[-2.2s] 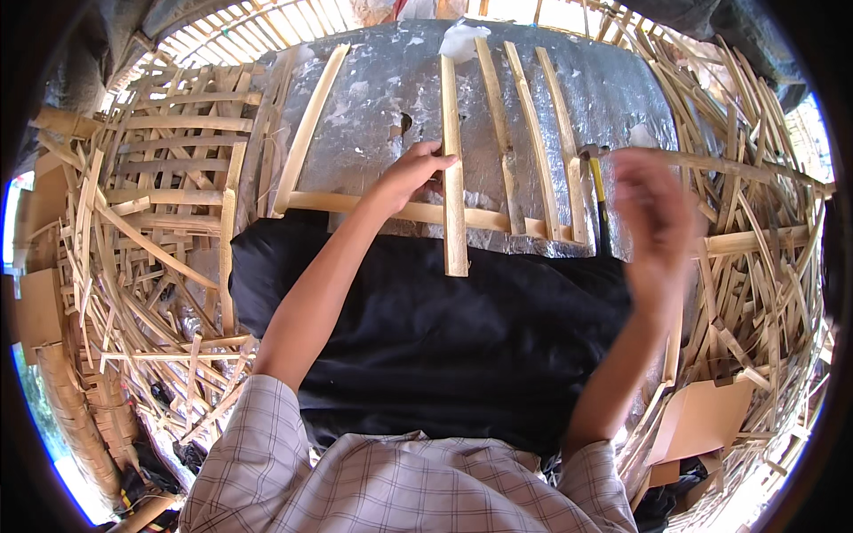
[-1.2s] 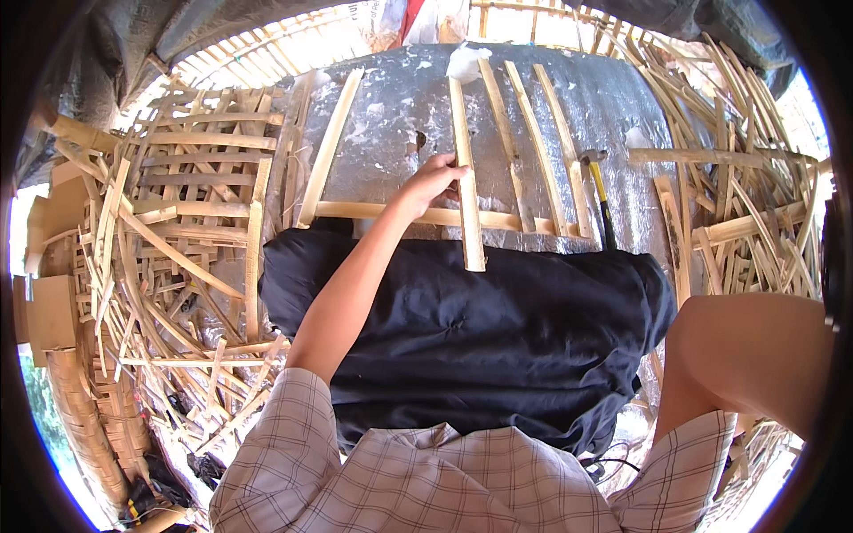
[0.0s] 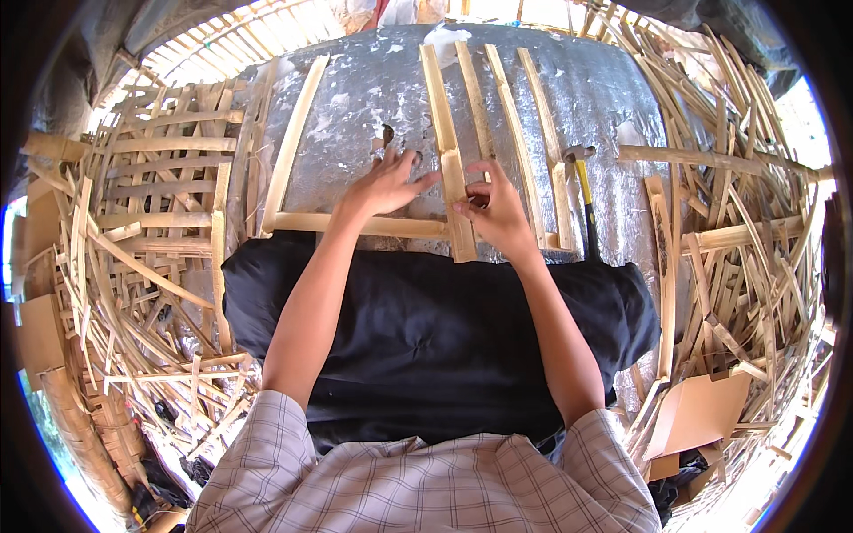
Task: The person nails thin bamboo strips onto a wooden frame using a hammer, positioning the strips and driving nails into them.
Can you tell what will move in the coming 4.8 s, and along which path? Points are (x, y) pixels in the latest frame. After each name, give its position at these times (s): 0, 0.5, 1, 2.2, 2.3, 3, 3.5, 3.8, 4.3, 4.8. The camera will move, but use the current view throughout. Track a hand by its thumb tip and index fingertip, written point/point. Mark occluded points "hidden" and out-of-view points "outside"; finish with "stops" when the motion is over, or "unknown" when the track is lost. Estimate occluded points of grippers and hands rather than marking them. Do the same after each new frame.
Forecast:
wide pale bamboo strip: (448, 151) (446, 150) (444, 150) (433, 149) stops
left hand: (440, 176)/(406, 152) (434, 213)/(400, 184) (446, 176)/(435, 179) (430, 174)/(420, 171) stops
right hand: (456, 205)/(470, 170) (449, 203)/(464, 178) (444, 200)/(456, 178) (486, 180)/(495, 151) (485, 182)/(492, 152) (520, 173)/(524, 141) (526, 171)/(528, 144) (511, 162)/(524, 140) (489, 187)/(494, 151) (488, 175)/(493, 143)

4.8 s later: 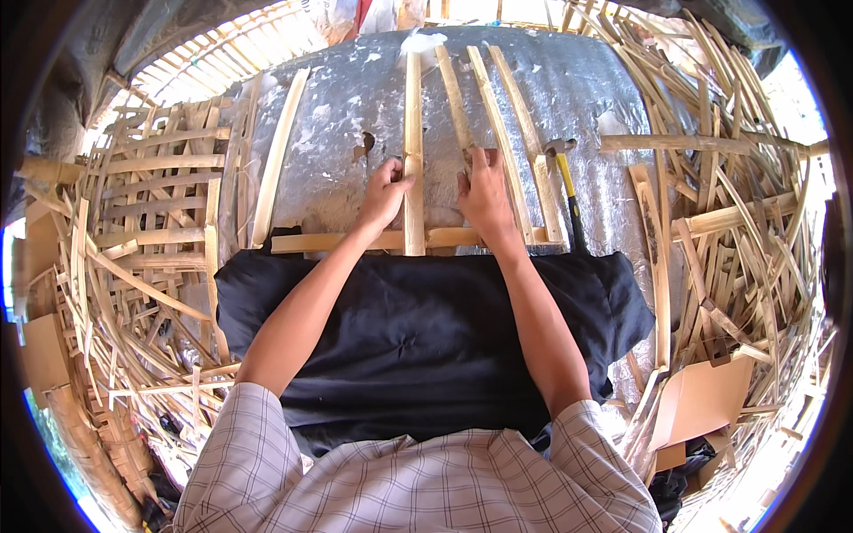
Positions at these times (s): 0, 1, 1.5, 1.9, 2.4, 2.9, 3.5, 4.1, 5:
wide pale bamboo strip: (413, 152) (412, 152) (415, 150) (413, 150) (430, 149) (431, 147) (431, 150) (433, 150) (427, 145)
left hand: (410, 176)/(405, 179) (417, 176)/(415, 178) (417, 174)/(414, 176) (418, 173)/(415, 175) (436, 174)/(430, 170) (437, 173)/(431, 172) (438, 175)/(432, 174) (443, 176)/(432, 175) (432, 175)/(427, 167)

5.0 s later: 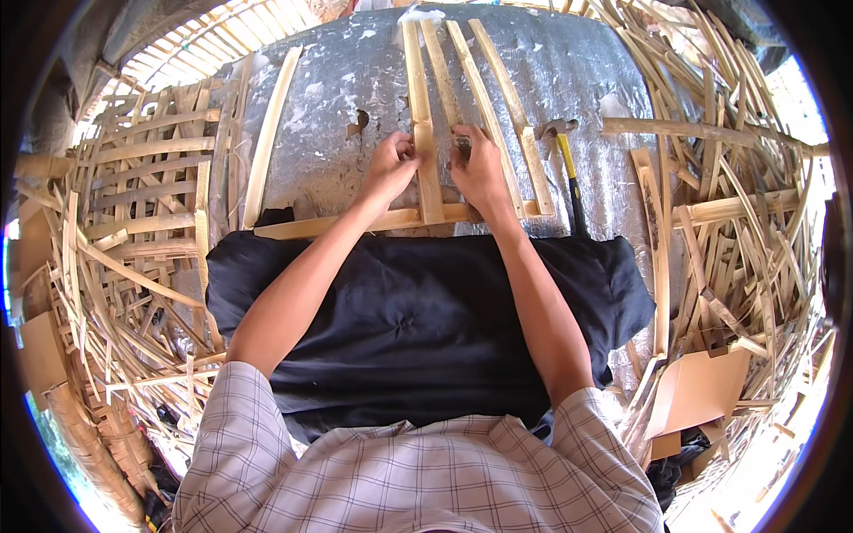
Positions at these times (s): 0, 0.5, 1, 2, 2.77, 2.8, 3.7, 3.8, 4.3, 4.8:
left hand: (428, 152)/(423, 145) (429, 154)/(421, 148) (428, 154)/(419, 147) (432, 151)/(429, 141) (416, 146)/(419, 137) (414, 145)/(417, 136) (414, 145)/(419, 141) (423, 147)/(426, 141) (455, 161)/(454, 155) (448, 161)/(444, 163)
right hand: (458, 151)/(459, 129) (460, 153)/(459, 130) (460, 151)/(461, 127) (651, 191)/(649, 186) (656, 263)/(656, 262) (654, 260)/(654, 260) (633, 219)/(644, 209) (607, 199)/(619, 185) (451, 171)/(473, 148) (563, 202)/(585, 180)

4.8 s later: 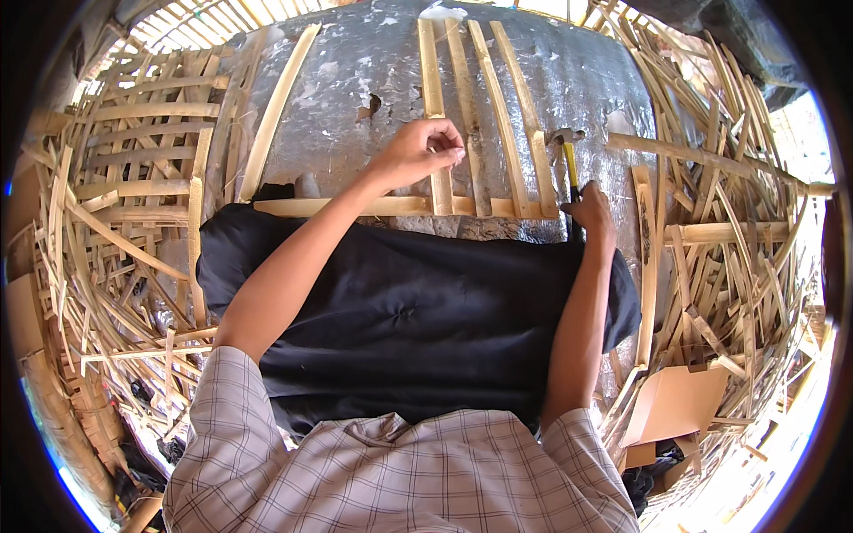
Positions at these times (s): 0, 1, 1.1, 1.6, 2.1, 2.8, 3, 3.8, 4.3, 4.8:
yellow-handled claw hammer: (572, 171) (546, 139) (543, 138) (563, 141) (522, 147) (421, 198) (428, 191) (461, 176) (564, 139) (572, 142)
small metal nail: (454, 149) hidden hidden hidden hidden hidden hidden hidden hidden (414, 159)
left hand: (460, 154)/(456, 155) (419, 174)/(412, 168) (409, 164)/(402, 158) (382, 169)/(372, 163) (409, 153)/(404, 149) (388, 159)/(376, 132) (393, 152)/(381, 127) (387, 147)/(381, 129) (419, 148)/(410, 144) (427, 163)/(417, 161)
right hand: (562, 209)/(585, 190) (551, 173)/(562, 180) (553, 171)/(562, 177) (552, 170)/(567, 180) (513, 195)/(537, 188) (451, 238)/(469, 220) (449, 235)/(472, 211) (481, 209)/(506, 202) (556, 170)/(565, 181) (552, 173)/(557, 188)

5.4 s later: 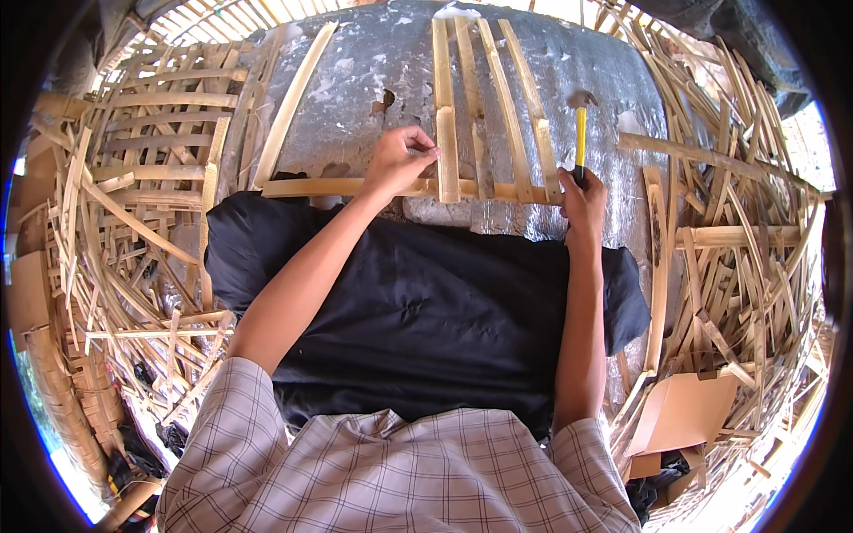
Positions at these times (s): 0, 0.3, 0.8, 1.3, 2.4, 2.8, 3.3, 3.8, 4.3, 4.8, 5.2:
yellow-handled claw hammer: (581, 140) (580, 140) (580, 140) (579, 140) (578, 139) (577, 139) (579, 138) (579, 136) (564, 133) (539, 135) (541, 134)
small metal nail: (422, 149) (420, 149) (421, 151) (420, 148) hidden hidden hidden (443, 158) (441, 174) (438, 172) (444, 176)
left hand: (437, 153)/(432, 152) (437, 153)/(431, 154) (436, 153)/(431, 155) (434, 150)/(432, 151) (433, 148)/(428, 150) (433, 147)/(428, 148) (433, 147)/(425, 148) (448, 159)/(443, 158) (443, 175)/(437, 172) (442, 173)/(438, 166) (448, 176)/(443, 167)
right hand: (561, 172)/(563, 183) (561, 171)/(563, 181) (560, 171)/(564, 184) (560, 170)/(563, 180) (559, 170)/(564, 183) (559, 171)/(562, 181) (563, 172)/(570, 187) (562, 170)/(570, 186) (549, 166)/(555, 183) (534, 162)/(542, 184) (535, 161)/(550, 191)

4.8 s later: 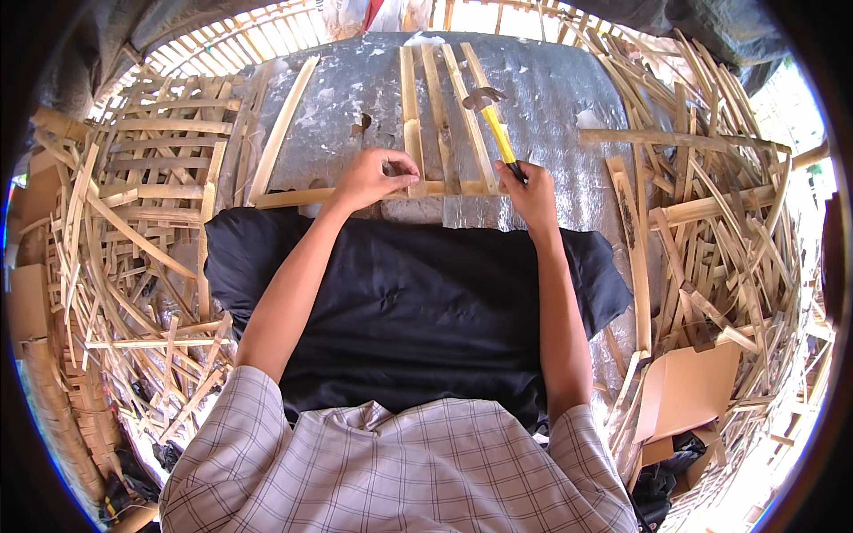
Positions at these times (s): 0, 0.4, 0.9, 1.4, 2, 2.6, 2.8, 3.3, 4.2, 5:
yellow-handled claw hammer: (500, 137) (501, 136) (494, 140) (492, 146) (458, 170) (465, 182) (468, 187) (466, 188) (469, 187) (464, 193)
right hand: (498, 162)/(509, 182) (498, 159)/(516, 186) (492, 162)/(513, 189) (491, 168)/(511, 192) (476, 196)/(498, 205) (480, 211)/(501, 220) (483, 212)/(503, 221) (484, 218)/(502, 222) stops

